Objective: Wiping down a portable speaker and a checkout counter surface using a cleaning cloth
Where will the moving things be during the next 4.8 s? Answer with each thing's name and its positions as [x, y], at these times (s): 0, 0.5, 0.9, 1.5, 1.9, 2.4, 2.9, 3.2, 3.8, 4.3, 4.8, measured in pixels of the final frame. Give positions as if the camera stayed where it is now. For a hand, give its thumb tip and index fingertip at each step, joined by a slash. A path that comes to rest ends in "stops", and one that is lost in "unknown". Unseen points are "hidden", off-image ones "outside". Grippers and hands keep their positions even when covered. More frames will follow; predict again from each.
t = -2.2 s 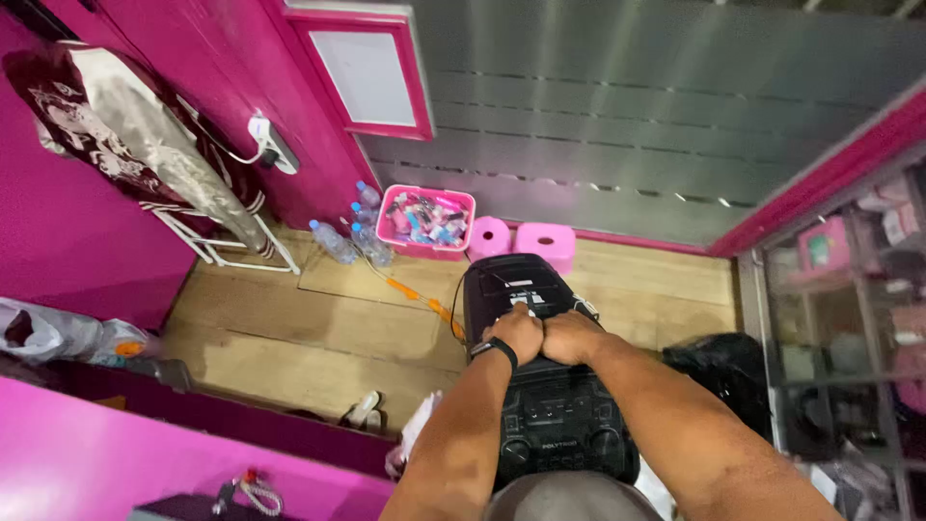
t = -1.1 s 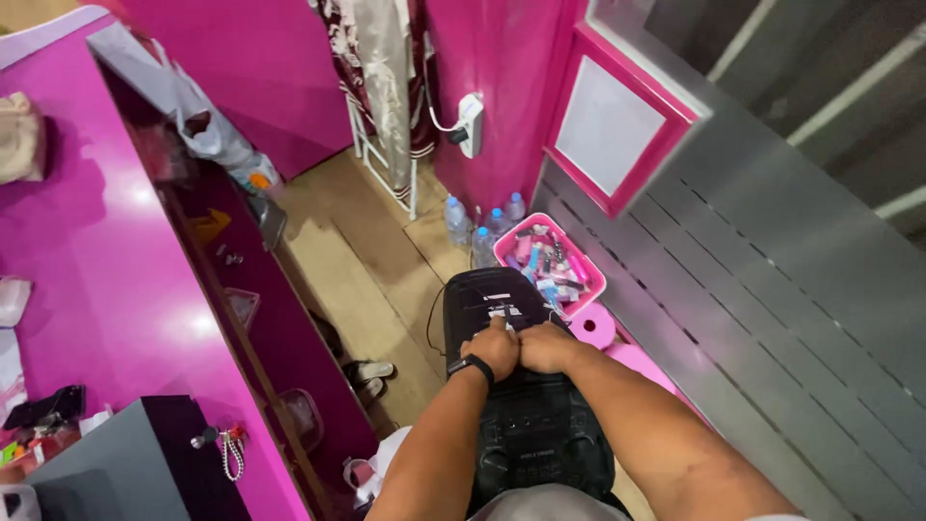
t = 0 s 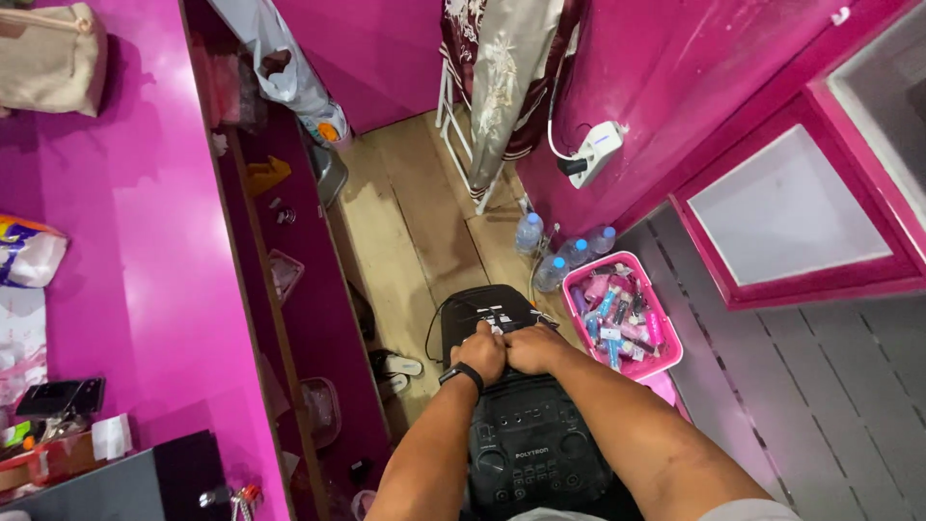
black portable speaker: [518, 405] [511, 361] [509, 344] [507, 295] [507, 280] stops
white cleaning cloth: [496, 331] [486, 293] [476, 268] [471, 217] [469, 207] [461, 178] [450, 198] [436, 233] [439, 232] [467, 229] [507, 216]
black power cord with plug: [430, 330] [438, 295] [439, 275] [436, 242] [434, 221] [521, 200] [546, 218] [546, 212] [528, 207] stops
left hand: [497, 333]/[492, 339] [488, 293]/[482, 301] [478, 272]/[471, 277] [472, 224]/[465, 228] [469, 212]/[464, 218] [462, 182]/[459, 187] [453, 204]/[450, 210] [436, 238]/[433, 242] [440, 237]/[436, 239] [467, 235]/[462, 225] [506, 222]/[499, 224]
right hand: [501, 352]/[512, 355] [485, 310]/[499, 318] [496, 282]/[501, 282] [507, 227]/[511, 223] [524, 217]/[529, 214] [566, 214]/[565, 209] [565, 215]/[573, 222] [551, 209]/[552, 205] [554, 186]/[566, 185] [562, 171]/[564, 177] [561, 175]/[566, 178]

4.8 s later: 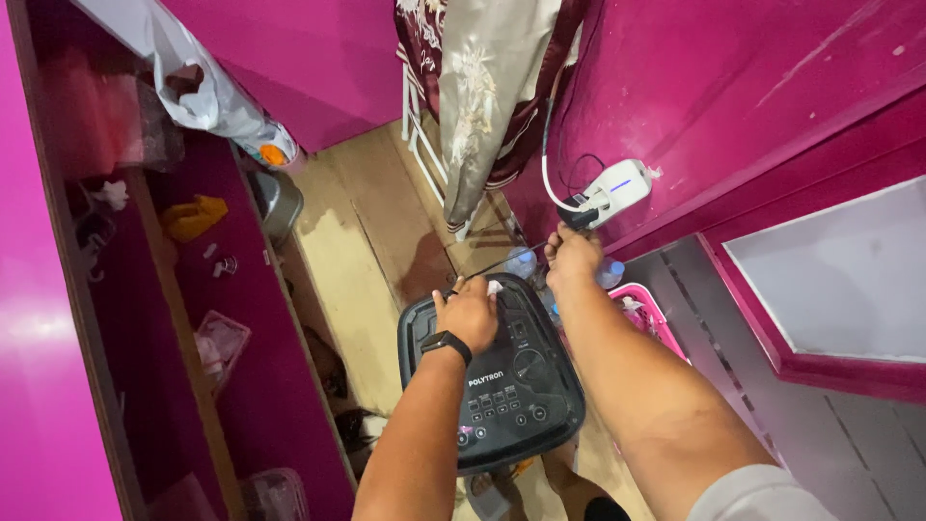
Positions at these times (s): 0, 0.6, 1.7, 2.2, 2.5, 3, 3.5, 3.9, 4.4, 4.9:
white cleaning cloth: [493, 288] [512, 291] [509, 289] [510, 290] [507, 283] [433, 346] [444, 372] [445, 374] [444, 378] [445, 386]
left hand: [494, 298]/[484, 298] [505, 298]/[501, 285] [505, 296]/[502, 282] [508, 296]/[504, 284] [505, 291]/[503, 290] [434, 357]/[424, 337] [444, 381]/[440, 381] [443, 383]/[438, 384] [442, 385]/[438, 389] [446, 393]/[438, 396]
right hand: [560, 222]/[567, 227] [560, 218]/[565, 220] [568, 217]/[581, 217] [581, 221]/[582, 213] [585, 241]/[587, 241] [548, 316]/[545, 318] [530, 321]/[547, 315] stops

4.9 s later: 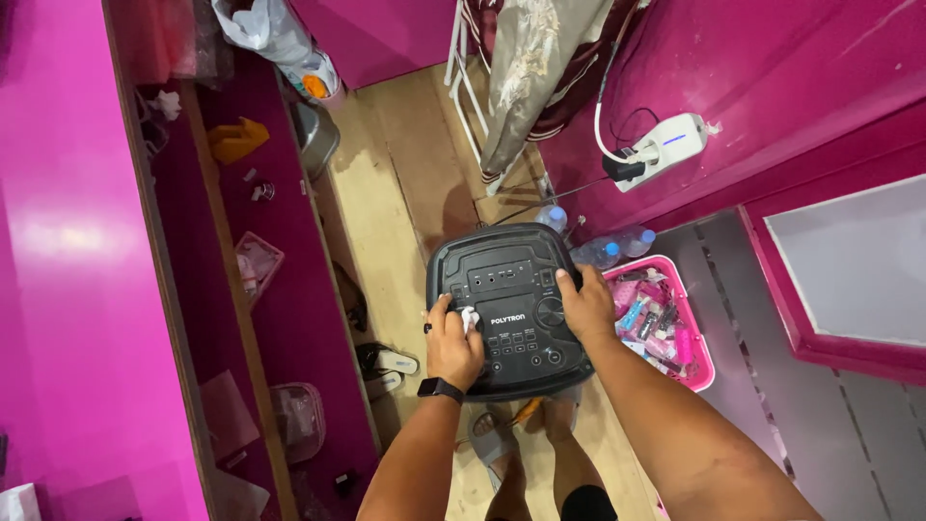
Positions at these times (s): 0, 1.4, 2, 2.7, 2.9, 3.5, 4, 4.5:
right hand: [559, 271]/[574, 269] [551, 282]/[571, 284] [561, 276]/[568, 288] stops

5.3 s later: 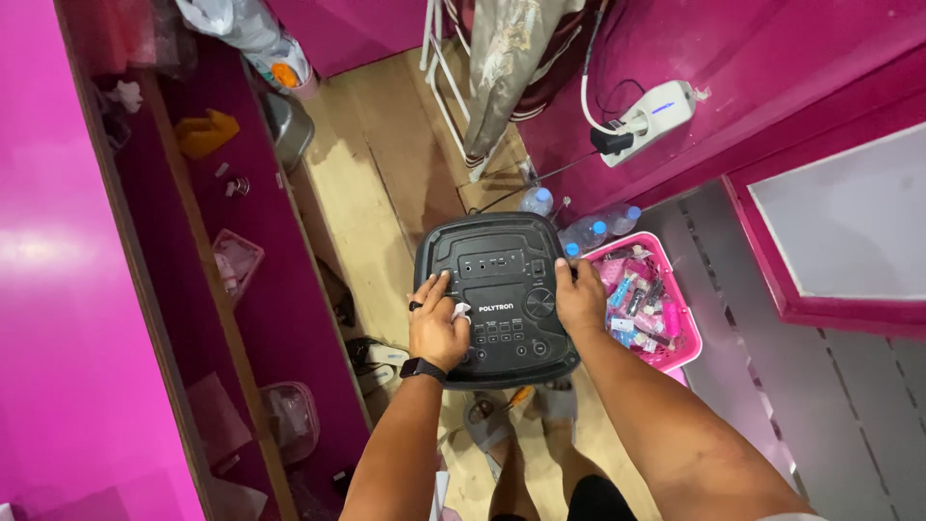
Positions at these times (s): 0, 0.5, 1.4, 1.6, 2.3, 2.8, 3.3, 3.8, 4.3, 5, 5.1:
white cleaning cloth: [462, 310] [458, 316] [464, 320] [463, 320] [438, 316] [439, 318] [441, 320] [441, 320] [447, 332] [477, 418] [472, 415]
left hand: [457, 316]/[453, 315] [454, 317]/[452, 319] [463, 327]/[458, 326] [460, 325]/[456, 324] [429, 320]/[430, 308] [429, 324]/[429, 308] [430, 323]/[431, 310] [431, 324]/[433, 314] [436, 334]/[437, 323] [466, 420]/[465, 408] [460, 420]/[458, 405]
right hand: [561, 261]/[567, 268] [546, 266]/[569, 264] [549, 274]/[565, 260] [519, 324]/[523, 307] [465, 378]/[467, 368] [469, 380]/[471, 353] [464, 394]/[466, 358] [462, 398]/[463, 358] [465, 401]/[462, 357] [552, 382]/[582, 338] [552, 378]/[584, 324]

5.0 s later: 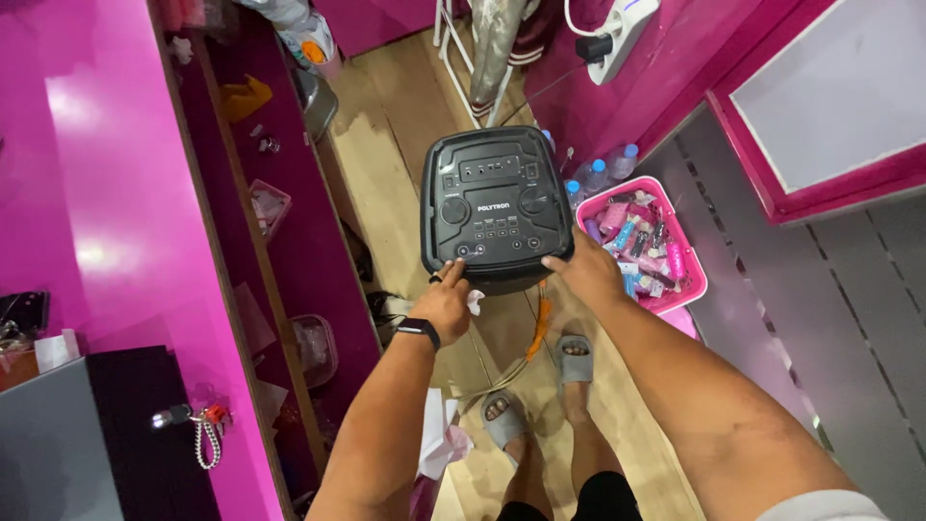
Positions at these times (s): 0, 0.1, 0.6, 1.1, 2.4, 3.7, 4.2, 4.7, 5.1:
white cleaning cloth: [475, 301] [470, 300] [478, 302] [478, 301] [481, 296] [478, 298] [478, 296] [482, 331] [504, 390]
left hand: [464, 301]/[464, 294] [459, 302]/[459, 292] [466, 305]/[463, 296] [468, 303]/[466, 292] [473, 298]/[472, 284] [464, 298]/[467, 285] [465, 299]/[467, 287] [471, 334]/[468, 318] [497, 395]/[487, 384]

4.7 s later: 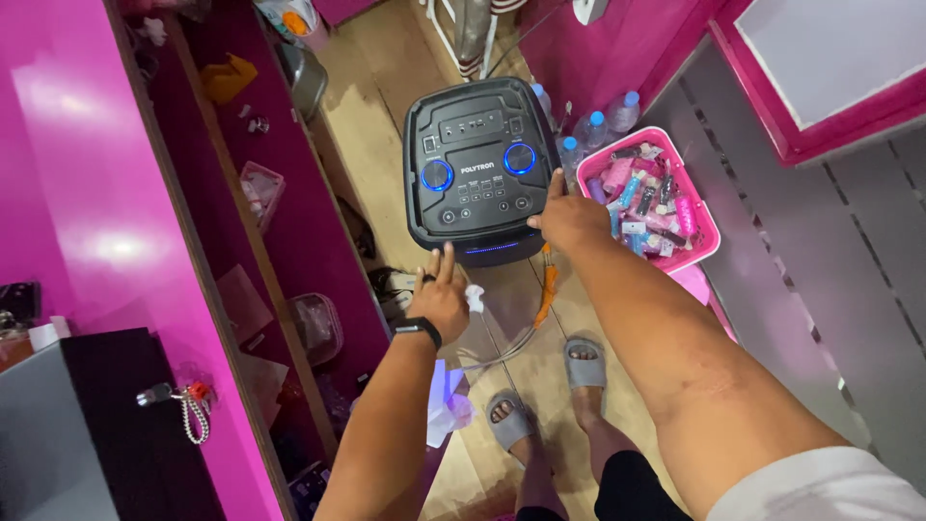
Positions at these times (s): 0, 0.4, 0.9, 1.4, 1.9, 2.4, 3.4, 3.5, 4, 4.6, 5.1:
white cleaning cloth: [475, 298] [501, 357] [478, 344] [475, 349] [348, 394] outside outside outside [126, 484] [439, 326] [466, 333]
left hand: [463, 302]/[460, 286] [494, 362]/[483, 352] [475, 349]/[462, 351] [460, 340]/[458, 348] [339, 387]/[362, 378] outside outside outside [135, 495]/[164, 481] [427, 317]/[436, 324] [456, 339]/[453, 333]
right hand: [530, 217]/[561, 171] [531, 221]/[561, 173] [550, 288]/[564, 287] [481, 328]/[474, 315] [363, 423]/[342, 376] outside outside outside [143, 519]/[132, 483] [461, 323]/[444, 307] [469, 246]/[470, 227]

